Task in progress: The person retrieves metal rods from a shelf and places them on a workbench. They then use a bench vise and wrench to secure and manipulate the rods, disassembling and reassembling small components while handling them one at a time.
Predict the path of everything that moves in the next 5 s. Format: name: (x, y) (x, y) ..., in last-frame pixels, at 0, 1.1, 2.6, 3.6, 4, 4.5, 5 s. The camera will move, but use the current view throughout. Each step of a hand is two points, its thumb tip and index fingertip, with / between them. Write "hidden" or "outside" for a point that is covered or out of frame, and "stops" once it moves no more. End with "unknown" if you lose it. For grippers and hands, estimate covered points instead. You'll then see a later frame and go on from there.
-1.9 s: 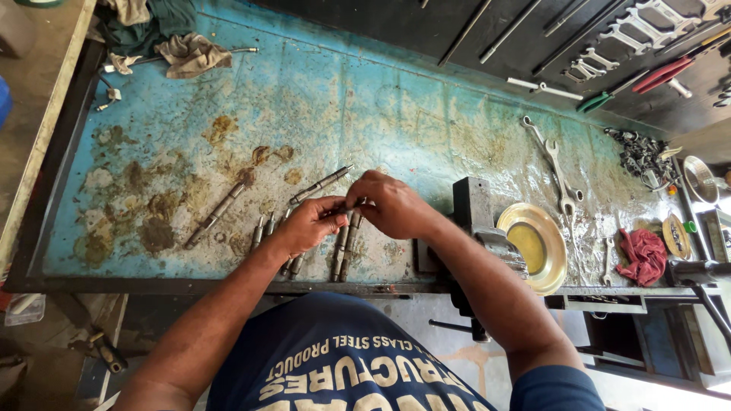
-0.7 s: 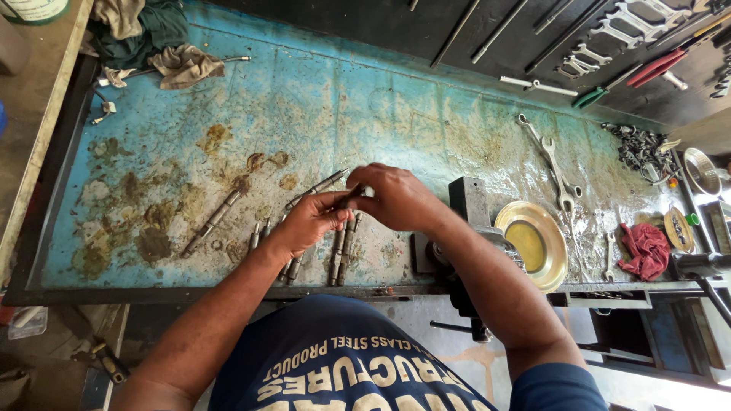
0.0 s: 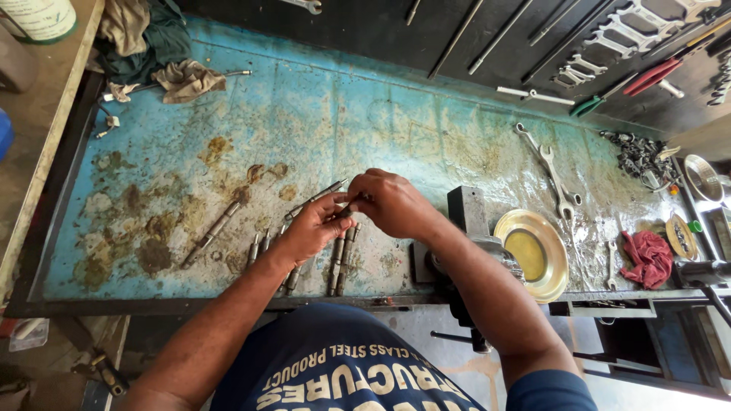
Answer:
metal injector rod: (342, 212) (300, 237) (321, 254) (318, 270) (273, 271) (224, 252) (224, 252)
metal injector rod: (336, 264) (336, 264) (336, 264) (336, 264) (336, 264) (336, 264) (336, 242)
left hand: (351, 223)/(357, 201) (316, 241)/(317, 222) (329, 265)/(332, 247) (323, 281)/(327, 264) (283, 272)/(284, 256) (302, 258)/(297, 239) (344, 267)/(343, 261)
right hand: (350, 205)/(353, 191) (370, 226)/(375, 230) (338, 241)/(345, 242) (341, 265)/(348, 263) (363, 259)/(362, 271) (382, 260)/(385, 267) (377, 260)/(382, 267)

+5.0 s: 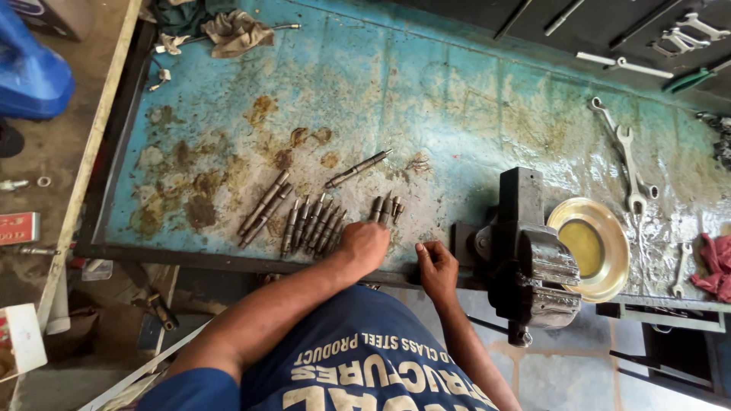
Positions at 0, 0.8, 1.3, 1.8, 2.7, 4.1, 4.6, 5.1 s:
metal injector rod: (375, 215) (372, 218) (402, 224) (359, 210) (354, 208) (367, 197) (340, 212) (356, 225)
small steel nozzle: hidden hidden hidden hidden hidden (399, 177) (416, 235) (418, 254)
left hand: (380, 241)/(380, 234) (384, 238)/(377, 234) (388, 236)/(385, 232) (371, 213)/(373, 204) (365, 212)/(370, 202) (369, 205)/(378, 189) (355, 217)/(359, 204) (368, 233)/(376, 220)
right hand: (416, 238)/(420, 246) (410, 241)/(414, 245) (450, 189)/(421, 192) (377, 203)/(379, 196) (368, 212)/(367, 193) (400, 180)/(401, 174) (420, 234)/(421, 235) (425, 240)/(423, 235)

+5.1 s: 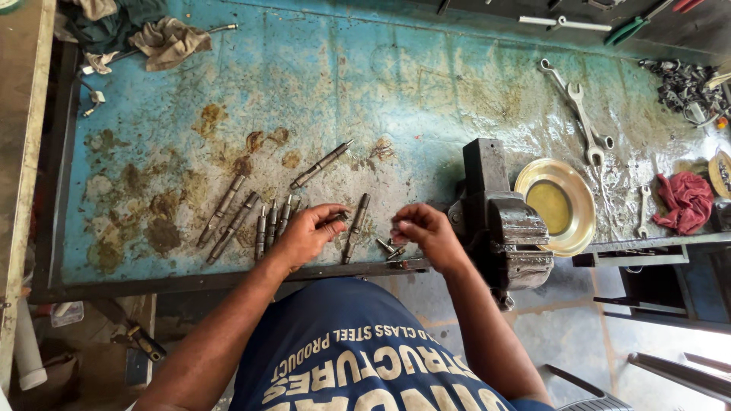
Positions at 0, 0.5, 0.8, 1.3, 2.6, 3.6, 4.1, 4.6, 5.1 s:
metal injector rod: (329, 219) (341, 211) (334, 214) (332, 212) (246, 216) (227, 225) stops
metal injector rod: (321, 164) (321, 164) (321, 164) (321, 164) (321, 164) (359, 178) (335, 207) (335, 198) (352, 165)
left hand: (343, 226)/(349, 212) (343, 222)/(349, 209) (342, 223)/(348, 212) (340, 221)/(344, 207) (258, 223)/(247, 205) (356, 186)/(355, 181) (338, 213)/(335, 199) (332, 207)/(329, 198) (358, 190)/(363, 174)
right hand: (400, 223)/(398, 218) (359, 206)/(358, 192) (350, 214)/(348, 202) (351, 208)/(351, 194) (390, 210)/(394, 217) (393, 196)/(404, 184) (349, 200)/(357, 200) (352, 203)/(353, 177) (428, 302)/(432, 295)

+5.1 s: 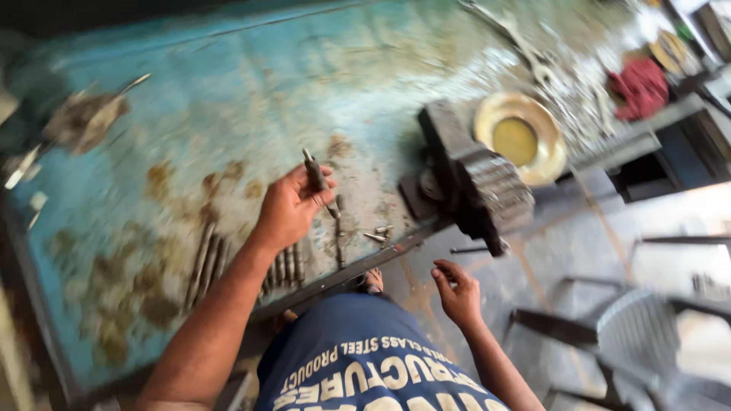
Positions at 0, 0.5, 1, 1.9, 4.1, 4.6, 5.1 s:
metal injector rod: (315, 175) (495, 189) (513, 190) (509, 193) hidden hidden (516, 162)
steel vise handle: (475, 249) (481, 249) (491, 249) (538, 228) hidden hidden hidden
left hand: (331, 194)/(330, 177) (478, 198)/(481, 190) (485, 194)/(493, 188) (487, 199)/(491, 188) unknown
right hand: (435, 269)/(437, 260) (480, 261)/(488, 242) (501, 273)/(496, 250) (485, 265)/(501, 233) outside outside unknown

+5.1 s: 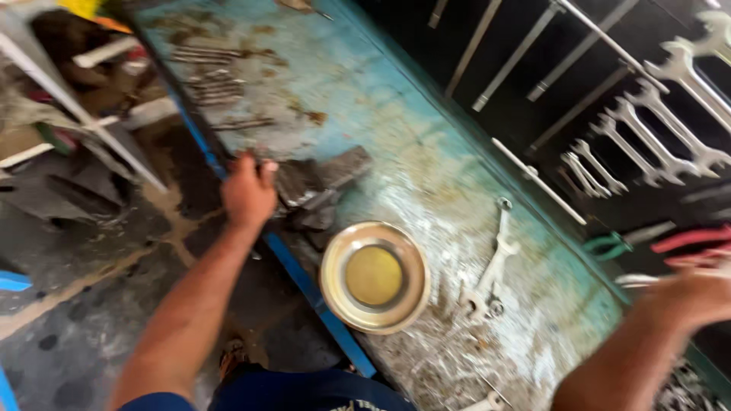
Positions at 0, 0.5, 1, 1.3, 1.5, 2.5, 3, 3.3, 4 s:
metal injector rod: (258, 163) (262, 161) (271, 161) (270, 163) (268, 167) (255, 158) (255, 158) (265, 168) (270, 182)
silver ring wrench: (606, 265) (275, 183) (222, 170) (213, 168) (232, 173) (239, 167) (197, 100) (199, 180) (218, 220)
left hand: (276, 154)/(255, 148) (269, 168)/(262, 138) (263, 144)/(283, 167) (266, 149)/(280, 170) (268, 155)/(278, 174) (255, 131)/(268, 150) (252, 159)/(266, 148) (252, 178)/(261, 164) (266, 186)/(276, 179)

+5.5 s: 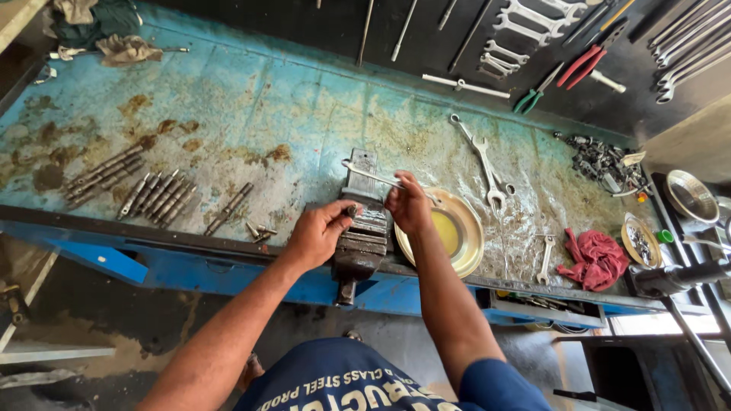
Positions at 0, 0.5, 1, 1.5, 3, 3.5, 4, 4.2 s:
metal injector rod: (351, 212) (349, 213) (340, 218) (337, 221) (341, 223) (343, 222) stops
silver ring wrench: (391, 183) (363, 181) (356, 181) stops
small steel nozzle: hidden hidden hidden hidden (354, 218) (368, 233) (361, 257) (392, 248)
left hand: (351, 219)/(356, 204) (360, 222)/(358, 201) (362, 224)/(348, 203) (361, 227)/(344, 191) (356, 226)/(356, 213) (357, 235)/(353, 225) (348, 255)/(343, 250) (334, 245)/(329, 244)
right hand: (398, 170)/(393, 167) (358, 165)/(354, 175) (346, 209)/(357, 199) (348, 226)/(343, 220) (358, 211)/(359, 205) (382, 236)/(382, 233) (378, 265)/(378, 260) (400, 256)/(400, 250)

